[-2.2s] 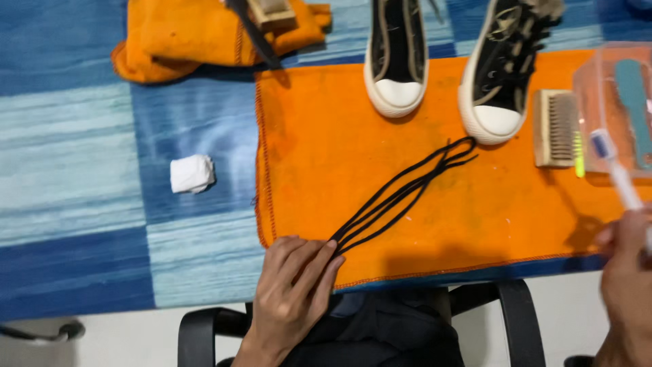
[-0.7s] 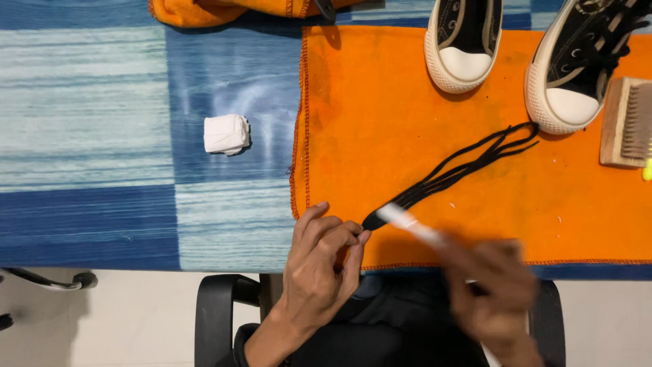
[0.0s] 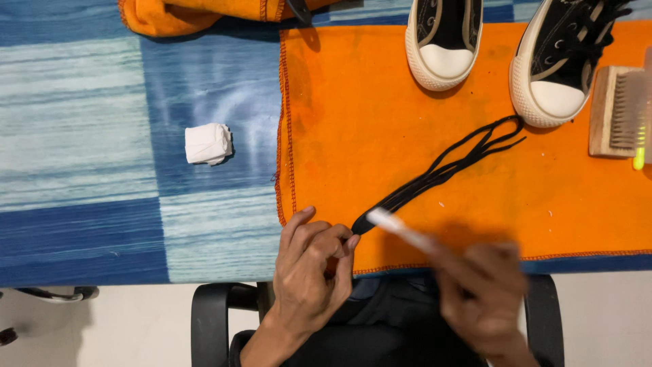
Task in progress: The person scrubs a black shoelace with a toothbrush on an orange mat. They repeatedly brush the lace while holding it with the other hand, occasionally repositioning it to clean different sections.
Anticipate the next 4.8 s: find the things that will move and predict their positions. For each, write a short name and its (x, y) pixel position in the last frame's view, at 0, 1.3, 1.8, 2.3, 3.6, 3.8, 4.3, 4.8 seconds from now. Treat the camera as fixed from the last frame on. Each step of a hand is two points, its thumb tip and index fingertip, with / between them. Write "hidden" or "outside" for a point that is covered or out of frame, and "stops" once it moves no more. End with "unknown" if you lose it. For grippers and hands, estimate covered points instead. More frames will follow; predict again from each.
black shoelace: (430, 178) (436, 175) (437, 174) (452, 168) (456, 173) (452, 176) (456, 176) (453, 181)
white toothbrush: (423, 243) (440, 234) (511, 203) (486, 211) (465, 217) (501, 184) (449, 226) (522, 171)
left hand: (351, 238)/(343, 245) (354, 238)/(344, 250) (380, 235)/(368, 220) (392, 220)/(390, 214) (388, 228)/(391, 222) (386, 226)/(392, 221) (384, 232)/(391, 226) (389, 234)/(389, 231)
right hand: (440, 255)/(432, 242) (459, 250)/(446, 239) (521, 220)/(517, 204) (508, 227)/(495, 214) (489, 244)/(461, 220) (515, 201)/(505, 175) (466, 238)/(443, 213) (542, 186)/(531, 158)

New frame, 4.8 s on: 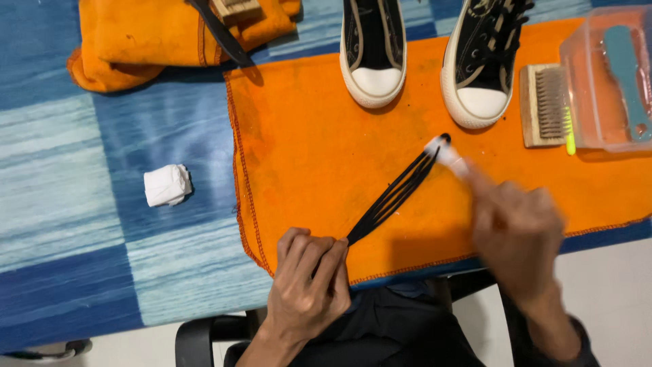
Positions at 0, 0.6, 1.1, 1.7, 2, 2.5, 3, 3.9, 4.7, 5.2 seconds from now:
black shoelace: (397, 192) (402, 196) (399, 200) (401, 196) (403, 195) (403, 198) (404, 198) (403, 196) (416, 178) (415, 171)
white toothbrush: (466, 173) (477, 167) (497, 193) (438, 209) (431, 217) (456, 200) (448, 200) (450, 194) (451, 166) (433, 160)
left hand: (347, 250)/(346, 247) (342, 249)/(344, 249) (345, 250)/(344, 246) (356, 241)/(357, 235) (358, 244)/(357, 239) (357, 245)/(356, 239) (358, 244)/(357, 240) (358, 241)/(357, 236) (407, 209)/(402, 207) (403, 200)/(402, 195)
right hand: (485, 185)/(471, 161) (502, 184)/(485, 158) (508, 211)/(503, 184) (457, 221)/(433, 202) (445, 229)/(424, 209) (466, 213)/(454, 198) (463, 208)/(445, 188) (466, 204)/(450, 183) (442, 179)/(439, 166) (433, 178)/(425, 166)

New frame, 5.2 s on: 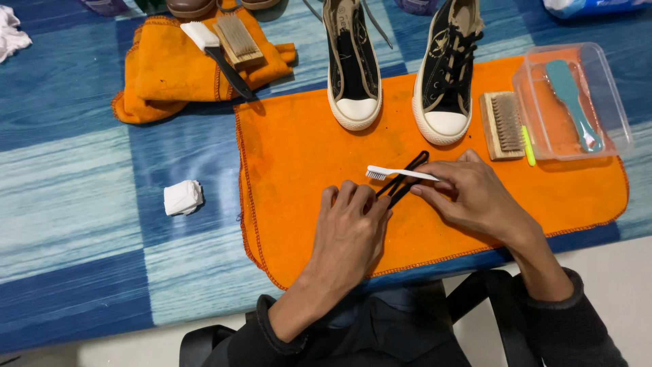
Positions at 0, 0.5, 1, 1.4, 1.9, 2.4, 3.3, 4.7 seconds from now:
black shoelace: (398, 185) (396, 185) (390, 194) (375, 169) (372, 166) (364, 186) (382, 186) (363, 187)
white toothbrush: (414, 174) (415, 176) (447, 146) (530, 76) (446, 117) (414, 169) (477, 133) (592, 128)
left hand: (388, 209)/(388, 205) (391, 211)/(388, 203) (387, 209)/(381, 205) (362, 191)/(337, 216) (381, 168)/(393, 174) (354, 155)/(380, 167) (373, 190)/(391, 203) (353, 194)/(374, 197)
right hand: (414, 190)/(407, 180) (415, 192)/(409, 187) (429, 169)/(424, 164) (484, 113)/(480, 94) (416, 147)/(410, 139) (371, 192)/(371, 192) (406, 160)/(404, 159) (599, 143)/(601, 128)

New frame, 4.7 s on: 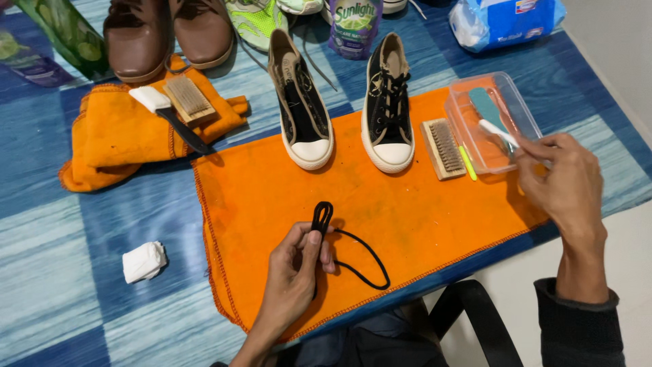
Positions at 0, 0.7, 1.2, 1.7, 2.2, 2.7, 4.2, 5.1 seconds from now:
white toothbrush: (514, 142) (519, 139) (509, 126) (498, 119) (515, 140) (517, 139) (348, 212) (359, 237)
left hand: (316, 232)/(336, 231) (320, 232)/(337, 231) (322, 234)/(338, 235) (322, 237)/(340, 235) (322, 236)/(339, 233) (319, 235)/(337, 235) (316, 230)/(331, 214) (318, 232)/(337, 225)
right hand: (522, 154)/(522, 141) (528, 144)/(529, 134) (514, 134)/(508, 126) (492, 128)/(495, 124) (519, 146)/(517, 139) (529, 147)/(523, 139) (352, 218)/(346, 208) (366, 247)/(362, 229)

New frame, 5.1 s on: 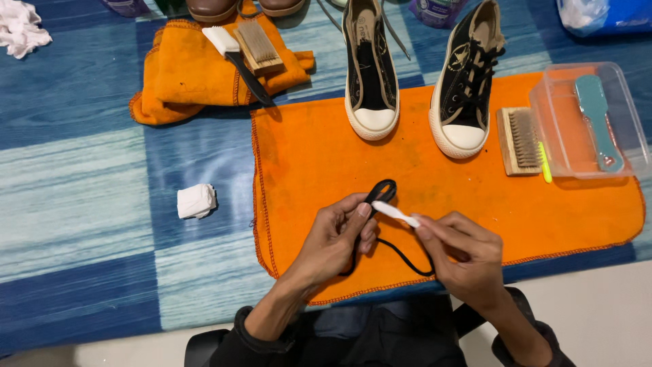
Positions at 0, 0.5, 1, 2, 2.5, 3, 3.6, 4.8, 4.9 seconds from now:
white toothbrush: (411, 220) (425, 202) (433, 191) (432, 199) (411, 223) (438, 193) (423, 205) (451, 194) (444, 191)
left hand: (370, 207)/(390, 204) (371, 209)/(391, 196) (370, 211)/(390, 193) (370, 212)/(389, 188) (367, 212)/(388, 193) stops
right hand: (416, 231)/(416, 212) (428, 210)/(425, 197) (436, 201)/(431, 190) (435, 206)/(431, 195) (415, 224)/(411, 217) (441, 199)/(436, 189) (428, 213)/(421, 204) (460, 201)/(447, 185) (432, 205)/(421, 186)

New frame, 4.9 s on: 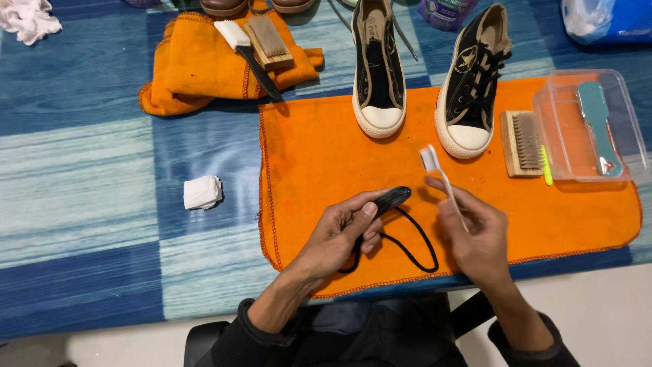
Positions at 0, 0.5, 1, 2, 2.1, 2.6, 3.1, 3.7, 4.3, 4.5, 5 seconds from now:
white toothbrush: (448, 190) (431, 183) (446, 178) (423, 199) (432, 198) (428, 192) (418, 207) (417, 206) (421, 183) (409, 182) (432, 166)
left hand: (373, 207)/(395, 191) (380, 209)/(404, 208) (379, 201)/(399, 202) (374, 204)/(392, 188) (372, 203)/(391, 187) (373, 206)/(391, 180) (375, 206)/(391, 181) (369, 201)/(386, 184) (381, 206)/(393, 174) (382, 210)/(385, 175) (381, 212)/(400, 205)
right hand: (436, 202)/(425, 184) (399, 205)/(400, 194) (445, 189)/(430, 167) (424, 206)/(419, 199) (433, 204)/(428, 200) (431, 198)/(425, 188) (419, 211)/(415, 207) (417, 212)/(415, 208) (397, 204)/(399, 178) (387, 204)/(388, 204) (406, 187)/(408, 167)

